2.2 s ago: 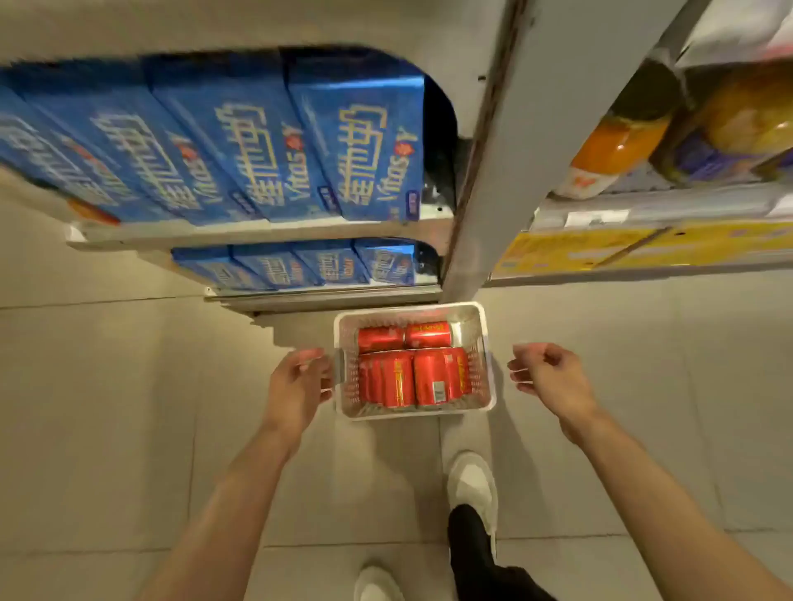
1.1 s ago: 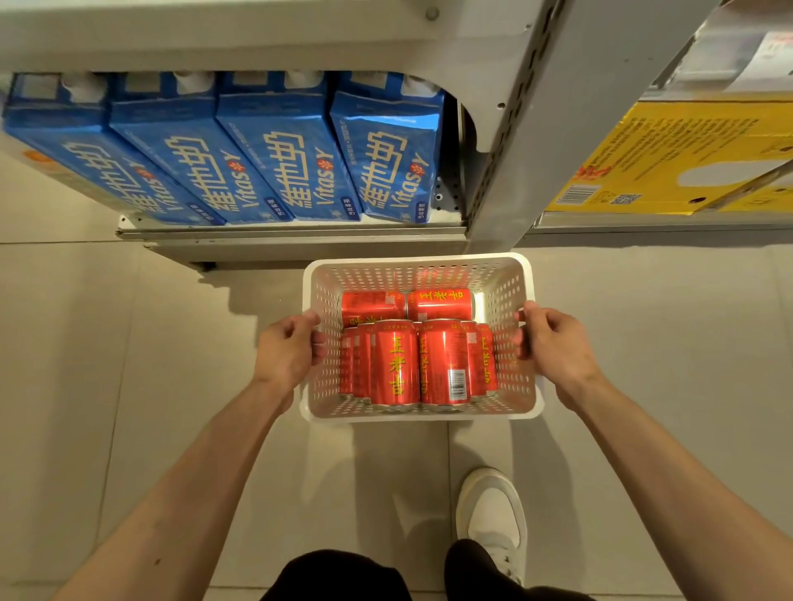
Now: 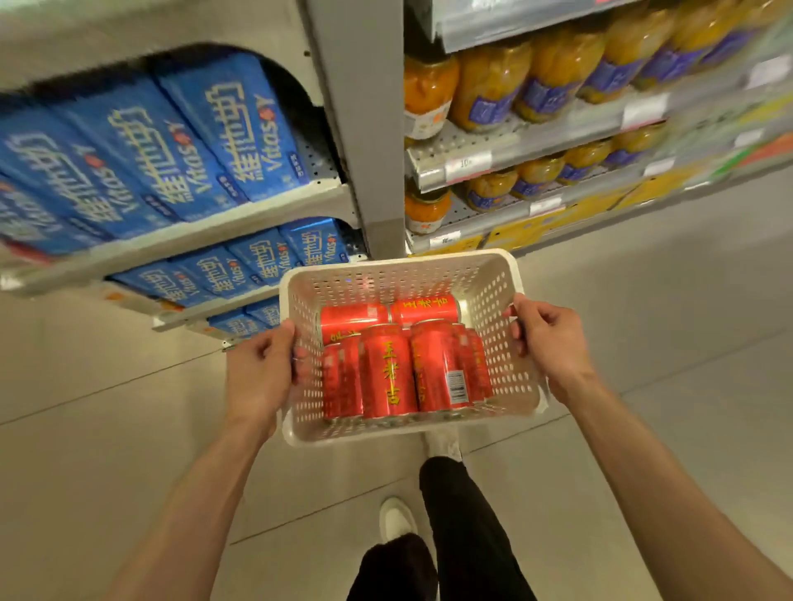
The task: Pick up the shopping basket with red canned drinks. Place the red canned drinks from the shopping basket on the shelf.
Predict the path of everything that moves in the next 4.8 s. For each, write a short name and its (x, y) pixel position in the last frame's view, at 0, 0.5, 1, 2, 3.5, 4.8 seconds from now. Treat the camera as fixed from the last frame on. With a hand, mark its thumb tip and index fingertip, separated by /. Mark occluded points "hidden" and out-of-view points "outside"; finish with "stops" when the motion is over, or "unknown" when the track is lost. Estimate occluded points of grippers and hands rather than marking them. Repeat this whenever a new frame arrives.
white plastic basket: (411, 347) (688, 311) outside outside outside outside
left hand: (287, 321)/(304, 345) (474, 198)/(484, 248) outside outside outside outside
right hand: (516, 296)/(511, 330) outside outside outside outside outside

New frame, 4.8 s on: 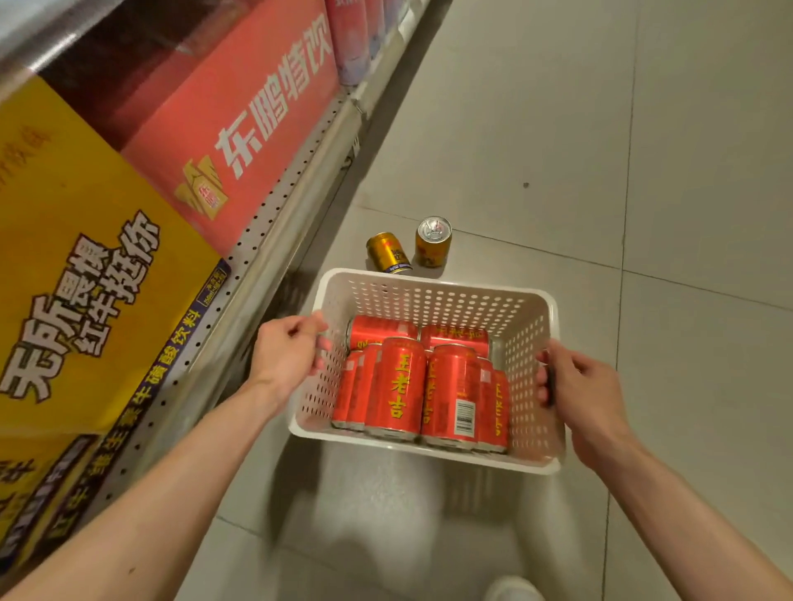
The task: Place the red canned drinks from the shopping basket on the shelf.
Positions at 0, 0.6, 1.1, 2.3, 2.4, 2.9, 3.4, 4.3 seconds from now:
left hand: (314, 316)/(325, 331) (404, 357)/(381, 342) (434, 378)/(414, 374) unknown
right hand: (552, 342)/(533, 366) (479, 345)/(499, 333) (417, 404)/(455, 359) unknown

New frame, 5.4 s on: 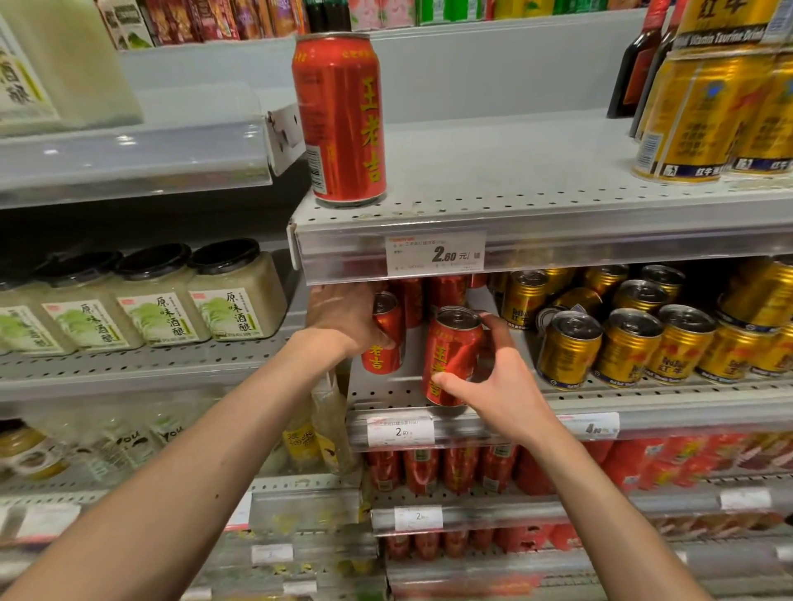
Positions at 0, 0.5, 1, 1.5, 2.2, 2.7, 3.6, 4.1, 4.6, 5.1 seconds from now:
red drink can: (452, 356) (401, 359) (383, 365) stops
left hand: (399, 346)/(379, 279) (349, 359)/(340, 319) (349, 357)/(337, 313) (339, 336)/(336, 312) (659, 559)/(669, 552) outside outside outside outside outside
right hand: (434, 378)/(474, 311) (387, 384)/(415, 312) (371, 392)/(406, 329) (429, 380)/(440, 363) outside outside outside outside outside outside

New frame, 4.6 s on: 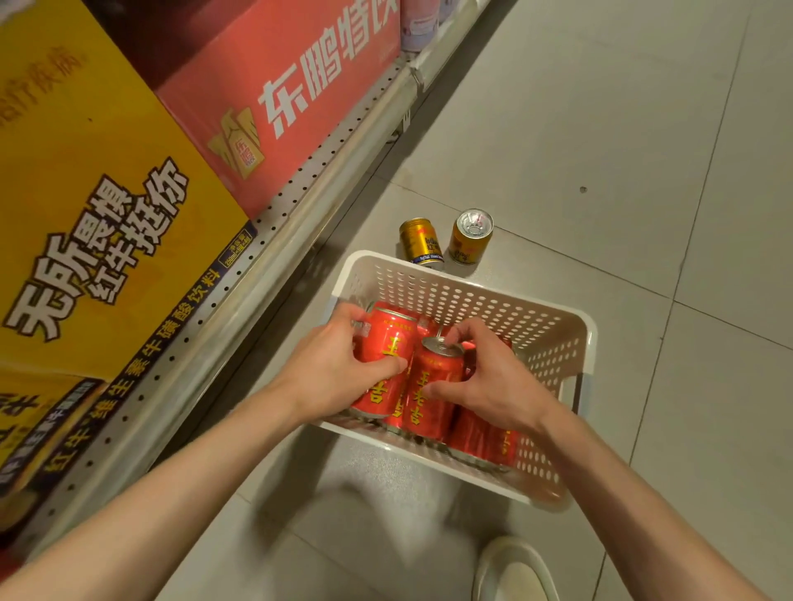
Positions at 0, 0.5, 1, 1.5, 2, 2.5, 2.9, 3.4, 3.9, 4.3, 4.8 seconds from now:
red drink can: (384, 361) (346, 365) (318, 318) hidden hidden hidden hidden hidden hidden hidden hidden
red drink can: (432, 388) (416, 394) (473, 327) hidden hidden hidden hidden hidden hidden hidden hidden
left hand: (408, 362)/(374, 316) (373, 369)/(329, 305) (360, 318)/(315, 258) unknown
right hand: (425, 391)/(446, 345) (392, 405)/(416, 343) (439, 333)/(472, 269) unknown

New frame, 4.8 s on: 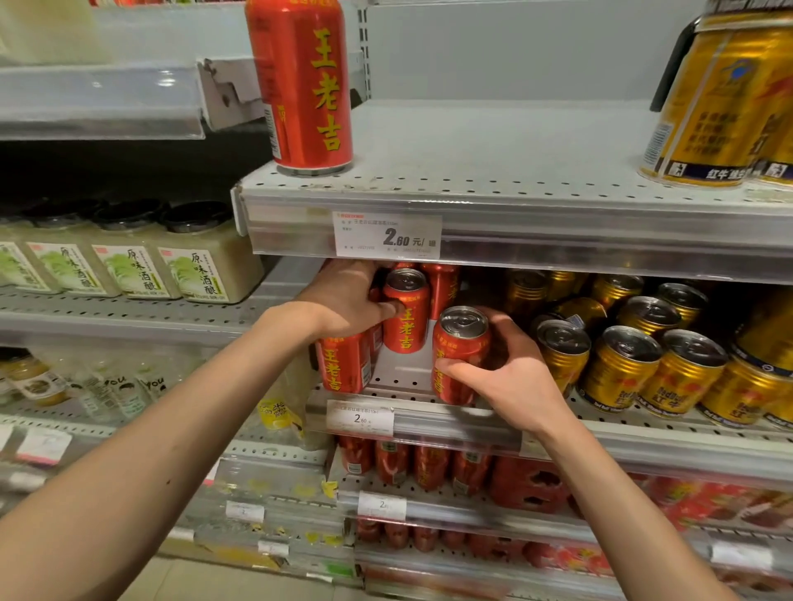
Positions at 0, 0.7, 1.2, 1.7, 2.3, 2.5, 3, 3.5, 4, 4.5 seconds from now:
red drink can: (405, 310) (404, 293) (404, 293) (404, 293) (404, 293) (404, 293) hidden hidden hidden hidden
red drink can: (460, 356) (388, 352) (391, 351) (390, 350) (384, 353) (384, 353) hidden hidden hidden hidden
left hand: (401, 308)/(393, 265) (352, 359)/(356, 299) (378, 367)/(360, 279) (384, 358)/(365, 279) (390, 353)/(391, 334) (454, 423)/(457, 410) outside outside outside outside
right hand: (440, 365)/(462, 310) (374, 366)/(396, 305) (386, 390)/(420, 277) (389, 388)/(426, 283) (546, 436)/(553, 415) outside/(696, 599) outside outside outside outside

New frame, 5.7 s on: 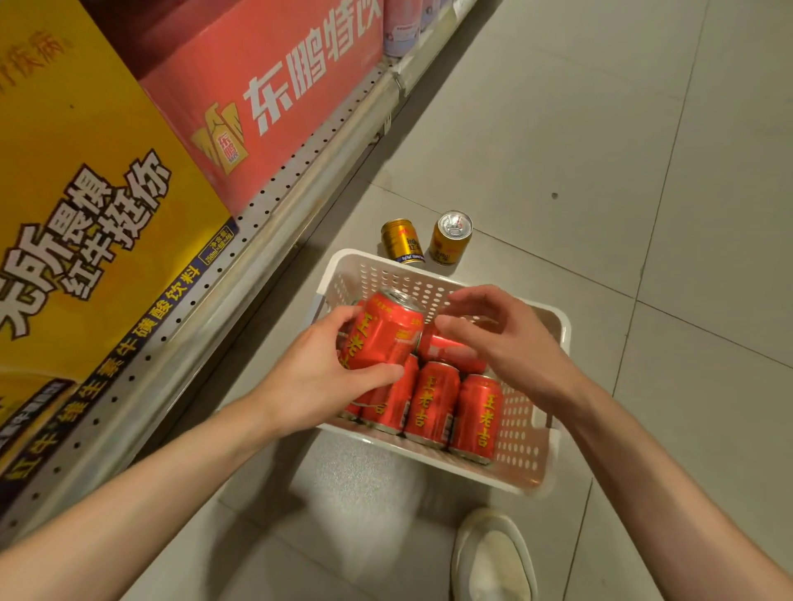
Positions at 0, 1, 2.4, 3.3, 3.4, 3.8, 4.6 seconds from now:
red drink can: (379, 341) (337, 338) hidden hidden hidden hidden hidden
left hand: (405, 371)/(380, 312) (365, 372)/(336, 312) unknown
right hand: (437, 322)/(446, 302) (377, 393)/(403, 363) unknown

